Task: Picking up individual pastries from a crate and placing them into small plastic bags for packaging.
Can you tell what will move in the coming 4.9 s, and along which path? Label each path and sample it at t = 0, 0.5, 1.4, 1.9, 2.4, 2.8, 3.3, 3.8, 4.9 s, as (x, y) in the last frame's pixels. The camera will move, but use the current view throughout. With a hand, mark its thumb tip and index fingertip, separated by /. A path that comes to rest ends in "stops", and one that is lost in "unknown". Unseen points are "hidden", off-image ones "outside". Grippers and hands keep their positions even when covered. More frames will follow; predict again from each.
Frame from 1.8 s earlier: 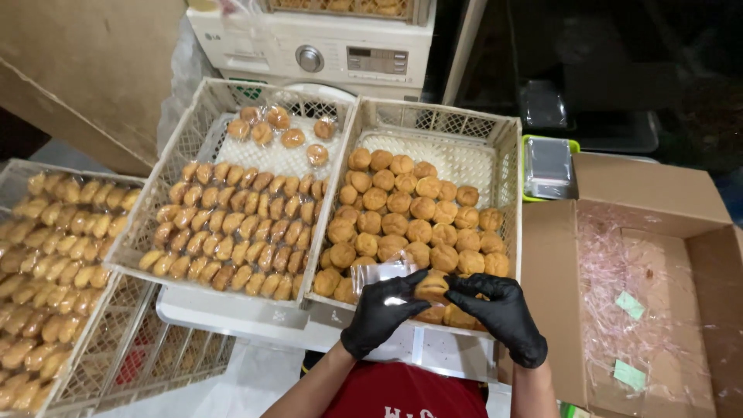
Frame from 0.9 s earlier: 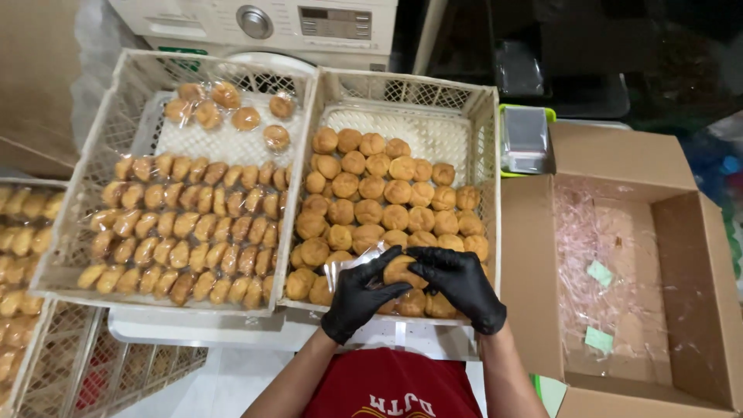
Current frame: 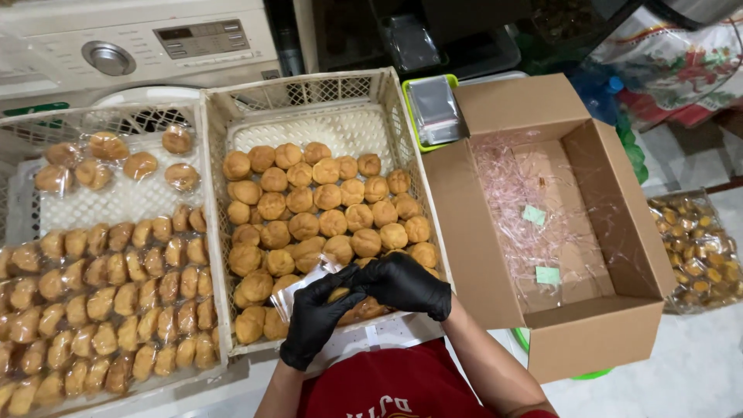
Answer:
round golden pastry: (344, 298) (371, 312) (385, 318) (373, 315) (372, 301) (370, 302) (362, 303) (126, 153) (126, 153)
small clear plastic bag: (346, 300) (371, 307) (389, 309) (375, 308) (373, 298) (370, 301) (358, 302) (127, 154) (127, 154)
round golden pastry: (368, 165) (368, 165) (368, 165) (368, 165) (368, 165) (368, 165) (368, 165) (368, 165) (350, 227)
left hand: (360, 296)/(355, 269) (376, 294)/(373, 262) (388, 298)/(388, 271) (372, 288)/(373, 262) (378, 296)/(374, 268) (353, 287)/(362, 278) (336, 293)/(350, 279) (207, 205)/(179, 201) (298, 276)/(298, 266)
right hand: (367, 287)/(355, 286) (371, 273)/(380, 266) (423, 269)/(427, 260) (575, 243)/(576, 232) (396, 297)/(398, 284) (386, 288)/(375, 278) (393, 295)/(393, 310) (408, 243)/(394, 237) (342, 238)/(345, 201)

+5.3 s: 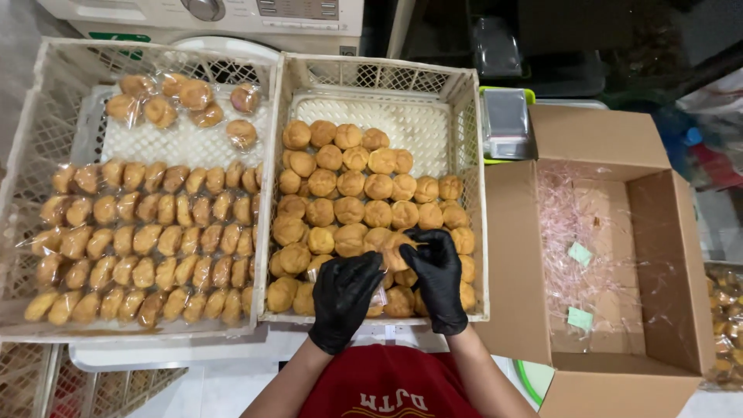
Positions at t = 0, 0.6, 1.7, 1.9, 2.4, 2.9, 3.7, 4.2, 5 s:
round golden pastry: (397, 251) (391, 271) (401, 299) (401, 291) (405, 307) (425, 331) (436, 340) (437, 341) (426, 320)
small clear plastic bag: (376, 273) (368, 284) (403, 302) (403, 295) (404, 305) (426, 328) (437, 339) (438, 339) (429, 315)
left hand: (380, 271)/(382, 259) (390, 286)/(376, 259) (409, 305)/(414, 278) (404, 299)/(409, 270) (406, 290)/(408, 262) (431, 318)/(433, 289) (445, 326)/(451, 301) (444, 330)/(446, 296) (427, 303)/(432, 271)
right hand: (404, 243)/(419, 234) (401, 274)/(403, 259) (415, 299)/(416, 297) (410, 296)/(407, 281) (414, 271)/(423, 260) (441, 301)/(449, 287) (444, 301)/(450, 293) (448, 302)/(456, 295) (635, 303)/(640, 287)

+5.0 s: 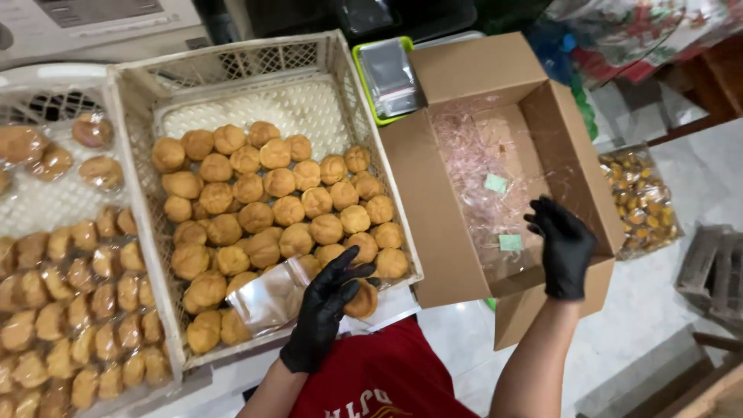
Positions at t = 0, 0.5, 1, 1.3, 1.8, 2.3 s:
round golden pastry: (360, 300) (349, 302) (349, 289) (343, 293) (340, 296) (341, 303)
small clear plastic bag: (362, 294) (351, 296) (351, 279) (345, 285) (341, 288) (343, 296)
left hand: (355, 283)/(355, 249) (339, 276)/(353, 258) (341, 280)/(350, 248) (327, 270)/(347, 247) (324, 268)/(344, 246) (337, 286)/(343, 256)
right hand: (546, 217)/(547, 200) (521, 210)/(524, 197) (545, 227)/(542, 232) (533, 188)/(531, 174) (583, 198)/(551, 220) (434, 252)/(424, 245)

